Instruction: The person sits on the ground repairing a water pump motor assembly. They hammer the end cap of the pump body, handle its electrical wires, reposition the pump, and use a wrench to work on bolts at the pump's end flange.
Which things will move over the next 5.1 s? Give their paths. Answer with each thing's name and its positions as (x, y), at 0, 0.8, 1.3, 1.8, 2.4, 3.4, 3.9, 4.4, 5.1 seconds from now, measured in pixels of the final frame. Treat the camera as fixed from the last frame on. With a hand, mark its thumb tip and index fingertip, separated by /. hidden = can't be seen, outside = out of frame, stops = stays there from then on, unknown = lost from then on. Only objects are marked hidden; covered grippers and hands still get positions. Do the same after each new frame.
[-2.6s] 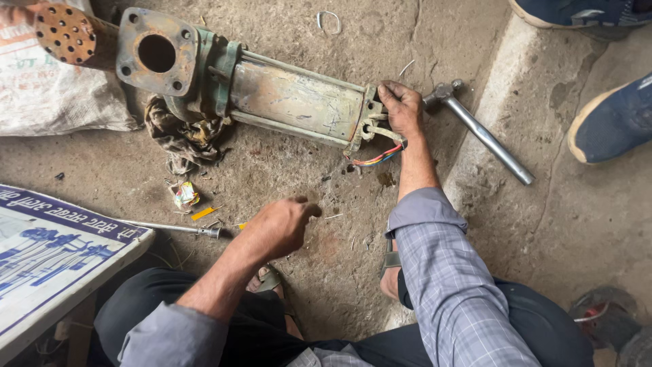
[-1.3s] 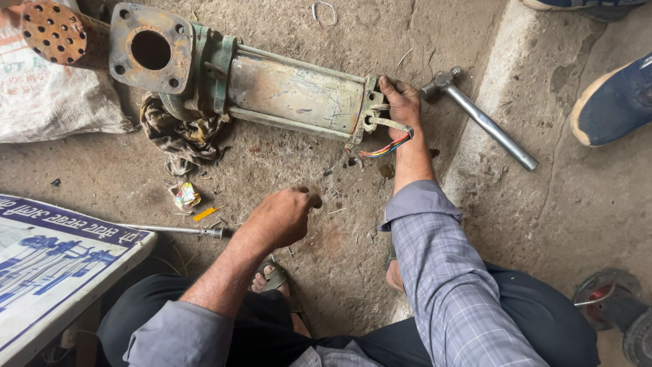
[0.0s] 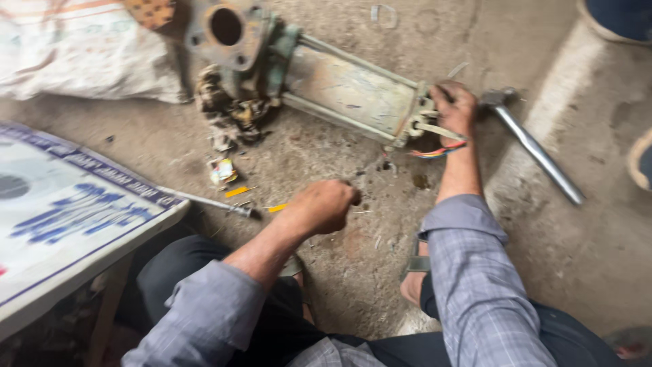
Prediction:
left hand: (336, 205)/(356, 202) (331, 200)/(347, 201) (322, 182)/(340, 180) (327, 185)/(345, 185) (327, 184)/(341, 186) (325, 189)/(342, 190) stops
right hand: (431, 89)/(434, 85) (441, 76)/(437, 92) (433, 91)/(433, 84) (424, 97)/(425, 89) (422, 91)/(423, 84) (423, 85)/(423, 94) (425, 89)/(428, 85) (427, 85)/(428, 83) (438, 80)/(435, 80)

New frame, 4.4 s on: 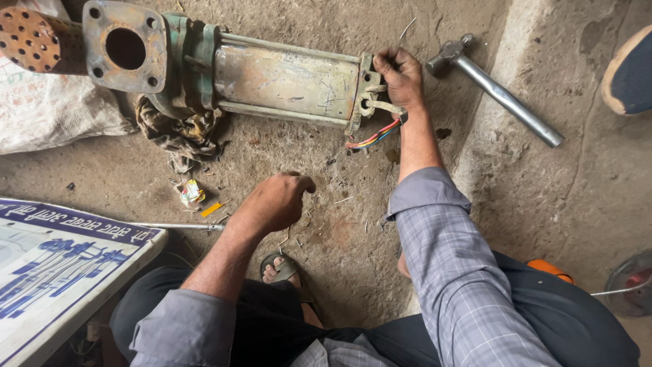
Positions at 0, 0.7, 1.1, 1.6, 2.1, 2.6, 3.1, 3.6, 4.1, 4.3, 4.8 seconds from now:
steel ball-peen hammer: (491, 88) (491, 88) (492, 90) (430, 116) (390, 137) (410, 132) (432, 129) (437, 136) (414, 134) (409, 133) (376, 180)
left hand: (291, 193)/(312, 188) (293, 192)/(311, 188) (313, 132)/(317, 134) (281, 66)/(276, 57) (377, 48)/(374, 46) (372, 55)/(367, 48) (369, 54)/(365, 50) (367, 69)/(359, 55) (368, 61)/(361, 54) (376, 65)/(372, 47) (371, 60)/(367, 54)
right hand: (373, 55)/(375, 53) (385, 47)/(382, 48) (464, 93)/(468, 83) (406, 120)/(427, 116) (367, 146)/(382, 140) (382, 143)/(395, 136) (396, 141)/(408, 138) (397, 141)/(409, 142) (390, 148)/(405, 138) (386, 142)/(396, 135) (355, 183)/(371, 182)

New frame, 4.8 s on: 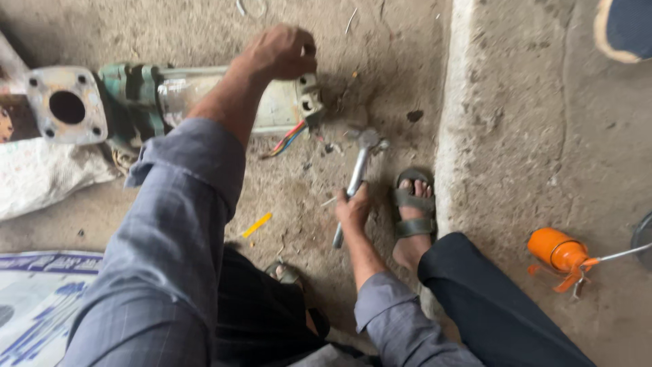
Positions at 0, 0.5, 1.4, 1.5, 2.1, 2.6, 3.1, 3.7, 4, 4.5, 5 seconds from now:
steel ball-peen hammer: (357, 175) (314, 202) stops
left hand: (315, 60)/(311, 55) (317, 60)/(314, 53) (289, 21)/(291, 54) (239, 54)/(289, 75) (262, 116)/(295, 128) (261, 124)/(270, 138) (259, 124)/(265, 137) (260, 125)/(263, 141) (256, 127)/(261, 140) stops
right hand: (338, 182)/(354, 178) (311, 214)/(322, 210) (356, 127)/(354, 127) (345, 121)/(344, 121) (309, 155)/(308, 142) (332, 121)/(329, 125) (329, 116)/(330, 126) (329, 117)/(332, 126) (326, 112)/(330, 129) (328, 115)/(329, 126) (337, 112)/(333, 124)

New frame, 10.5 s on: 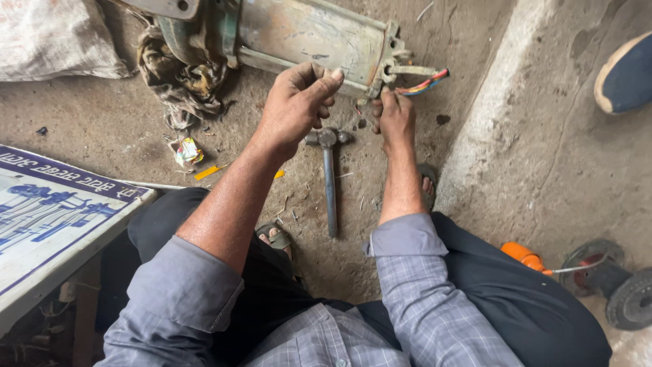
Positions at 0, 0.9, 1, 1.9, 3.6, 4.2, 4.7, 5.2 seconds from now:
left hand: (340, 74)/(334, 90) (344, 76)/(337, 93) (348, 76)/(340, 94) (355, 74)/(347, 93) (370, 65)/(367, 64) (359, 92)/(360, 93) (350, 103)/(357, 91) (353, 110)/(356, 95)
right hand: (387, 90)/(377, 103) (390, 91)/(381, 102) (392, 92)/(377, 101) (392, 88)/(383, 99) (407, 71)/(399, 84) (395, 83)/(384, 103) (393, 85)/(381, 108) (389, 87)/(381, 106)

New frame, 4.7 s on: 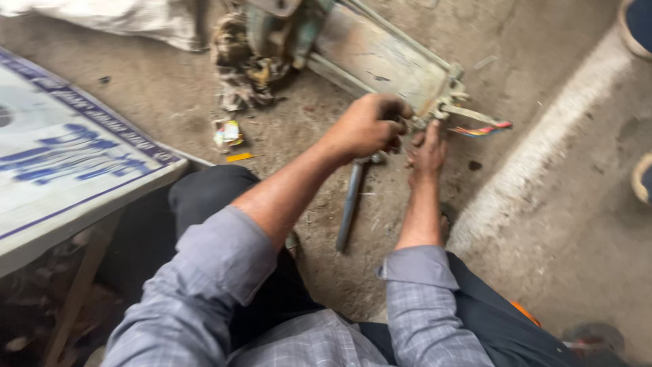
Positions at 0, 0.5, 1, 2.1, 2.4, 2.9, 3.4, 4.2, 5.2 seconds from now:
green and grey water pump motor: (346, 43) (346, 43) (346, 43) (330, 30) (345, 11) (367, 2) outside outside outside
left hand: (400, 128)/(408, 119) (401, 135)/(407, 122) (406, 136)/(388, 144) (355, 80)/(397, 46) (389, 74)/(406, 24) unknown
right hand: (438, 121)/(421, 139) (433, 122)/(421, 138) (392, 149)/(387, 141) (407, 162)/(411, 155) (415, 157)/(417, 149) (413, 144)/(417, 133) (432, 124)/(438, 114) (458, 55)/(468, 43) (460, 54)/(468, 47)

